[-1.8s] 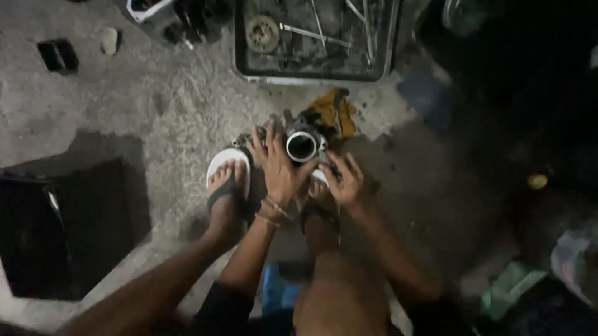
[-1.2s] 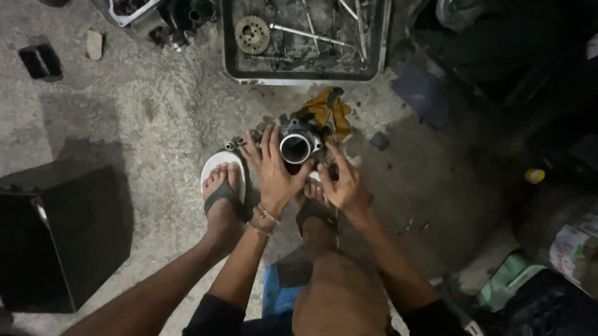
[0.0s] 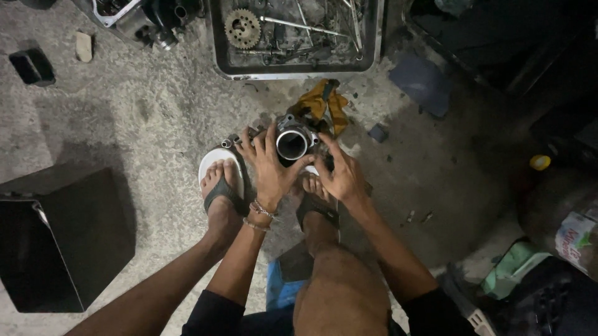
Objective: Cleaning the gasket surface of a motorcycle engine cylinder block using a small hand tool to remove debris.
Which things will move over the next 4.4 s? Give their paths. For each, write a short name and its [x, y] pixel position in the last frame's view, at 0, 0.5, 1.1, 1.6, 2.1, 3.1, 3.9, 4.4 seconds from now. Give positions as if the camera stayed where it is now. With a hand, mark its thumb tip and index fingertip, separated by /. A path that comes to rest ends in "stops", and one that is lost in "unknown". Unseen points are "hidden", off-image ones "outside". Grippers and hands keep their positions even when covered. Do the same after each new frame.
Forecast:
blue utility knife: [335, 168] [336, 166] [338, 164] [339, 163] [346, 161] [337, 167] stops
right hand: [314, 157]/[316, 133] [316, 154]/[316, 133] [317, 153]/[316, 136] [319, 155]/[318, 137] [326, 153]/[321, 142] [317, 163]/[320, 137] stops

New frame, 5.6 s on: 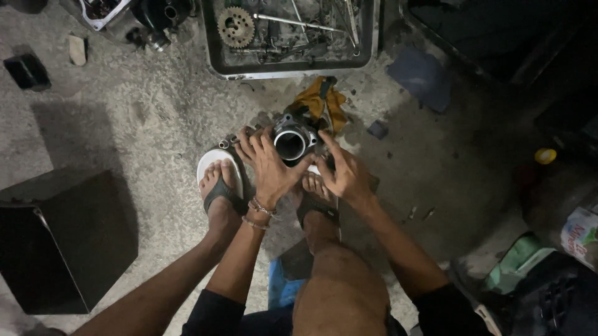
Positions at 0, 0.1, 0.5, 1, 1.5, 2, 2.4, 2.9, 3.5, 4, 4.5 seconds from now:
blue utility knife: [336, 165] [336, 165] [336, 165] [339, 163] [342, 162] [342, 162] [346, 160] stops

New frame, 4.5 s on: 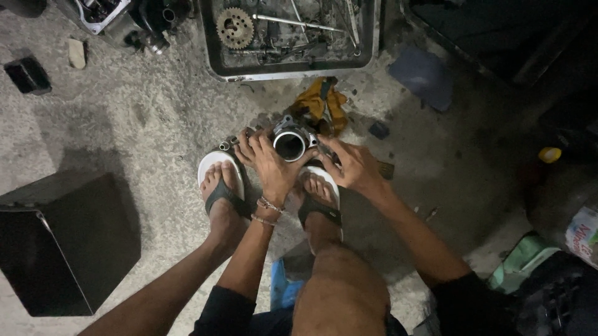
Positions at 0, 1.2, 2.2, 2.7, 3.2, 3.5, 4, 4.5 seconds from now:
left hand: [317, 148]/[264, 129] [319, 151]/[272, 127] [314, 161]/[281, 125] [306, 169]/[288, 117] [309, 166]/[288, 119] [315, 162]/[287, 121] stops
right hand: [318, 154]/[315, 139] [319, 154]/[315, 137] [341, 146]/[341, 147] [321, 146]/[319, 142] [318, 145]/[316, 142] [317, 151]/[318, 146] [321, 147]/[316, 141] [321, 149]/[316, 143]

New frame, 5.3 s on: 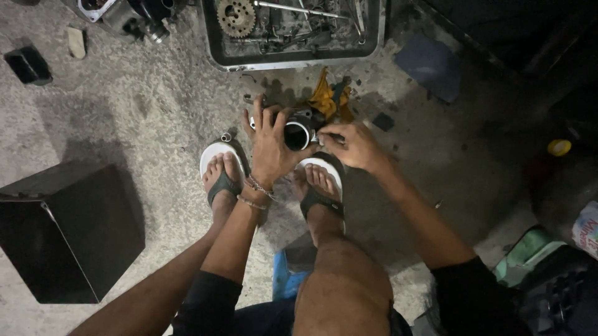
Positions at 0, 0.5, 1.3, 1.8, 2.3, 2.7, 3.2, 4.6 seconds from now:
metal engine cylinder block: [294, 132] [295, 133] [297, 127] [291, 122] [288, 116] stops
blue utility knife: [353, 147] [357, 147] [349, 165] [339, 158] [331, 155] [327, 156] [327, 158] [329, 166]
left hand: [317, 150]/[292, 113] [319, 152]/[294, 114] [310, 159]/[311, 111] [307, 157]/[262, 96] [302, 156]/[268, 93] [299, 147]/[256, 91] [304, 152]/[263, 89] [296, 149]/[264, 91]
right hand: [324, 135]/[319, 130] [319, 142]/[317, 139] [340, 134]/[338, 130] [321, 144]/[321, 139] [313, 147]/[315, 142] [306, 146]/[312, 137] [304, 147]/[305, 142] [310, 145]/[309, 139]

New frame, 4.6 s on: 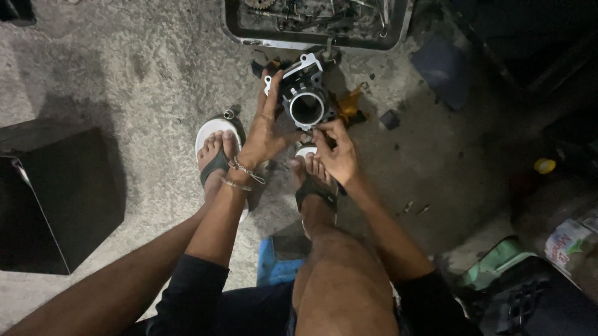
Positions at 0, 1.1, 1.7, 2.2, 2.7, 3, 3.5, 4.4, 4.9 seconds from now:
blue utility knife: [335, 157] [335, 162] [331, 171] [329, 163] [326, 166] [326, 169] [328, 172] [320, 184] [356, 162]
left hand: [304, 135]/[280, 69] [306, 132]/[280, 70] [308, 135]/[281, 69] [313, 134]/[282, 68] [313, 134]/[280, 68] [313, 135]/[280, 69] [310, 138]/[282, 71] [307, 134]/[271, 87] [327, 126]/[265, 112]
right hand: [318, 133]/[318, 127] [316, 132]/[316, 128] [326, 135]/[328, 130] [319, 133]/[313, 132] [318, 135]/[310, 138] [318, 129]/[309, 133] [318, 135]/[311, 136] [329, 152]/[314, 159] [337, 140]/[339, 136]

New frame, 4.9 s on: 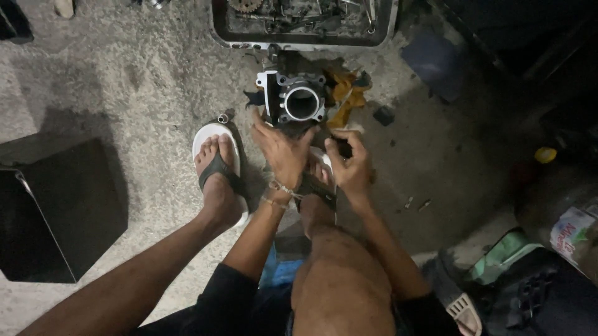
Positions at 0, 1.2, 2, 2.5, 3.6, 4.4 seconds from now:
blue utility knife: [349, 159] [343, 164] [335, 156] stops
left hand: [320, 125]/[257, 113] [309, 132]/[292, 70] [322, 147]/[321, 76] [314, 139]/[318, 77] stops
right hand: [329, 137]/[331, 134] [326, 151]/[332, 138] [326, 151]/[333, 143] [321, 147]/[328, 130] stops

